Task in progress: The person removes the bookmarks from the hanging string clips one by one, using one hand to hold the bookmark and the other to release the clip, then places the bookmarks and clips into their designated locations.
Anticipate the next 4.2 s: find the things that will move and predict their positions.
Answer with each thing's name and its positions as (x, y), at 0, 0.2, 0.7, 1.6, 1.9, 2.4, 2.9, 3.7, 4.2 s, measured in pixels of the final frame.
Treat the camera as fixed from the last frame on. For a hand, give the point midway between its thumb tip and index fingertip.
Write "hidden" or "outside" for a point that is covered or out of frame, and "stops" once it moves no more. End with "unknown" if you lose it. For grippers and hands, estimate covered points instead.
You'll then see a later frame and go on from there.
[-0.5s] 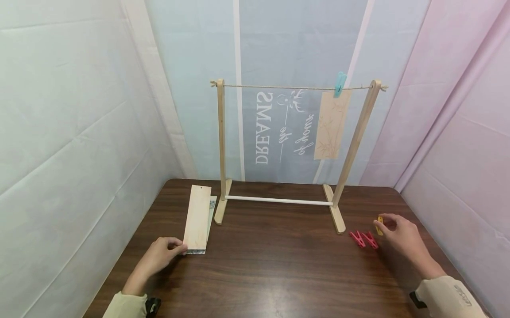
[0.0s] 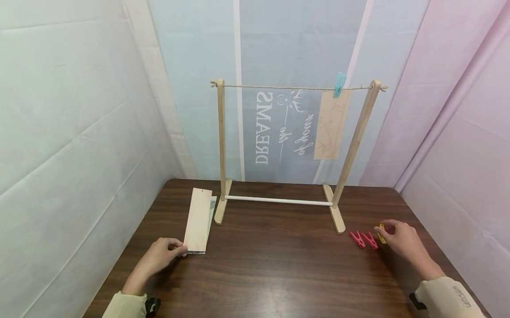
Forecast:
light wooden bookmark: (198, 219) (198, 225) (198, 232) (197, 236) (197, 229) (196, 224) (195, 225) (194, 232) (195, 234)
yellow clothespin: (382, 233) (382, 239) (380, 242) (380, 242) (381, 238) (380, 236) (380, 237) (376, 243) (378, 243)
right hand: (387, 228) (387, 232) (384, 236) (385, 240) (386, 237) (386, 238) (387, 237) (386, 236) (384, 233)

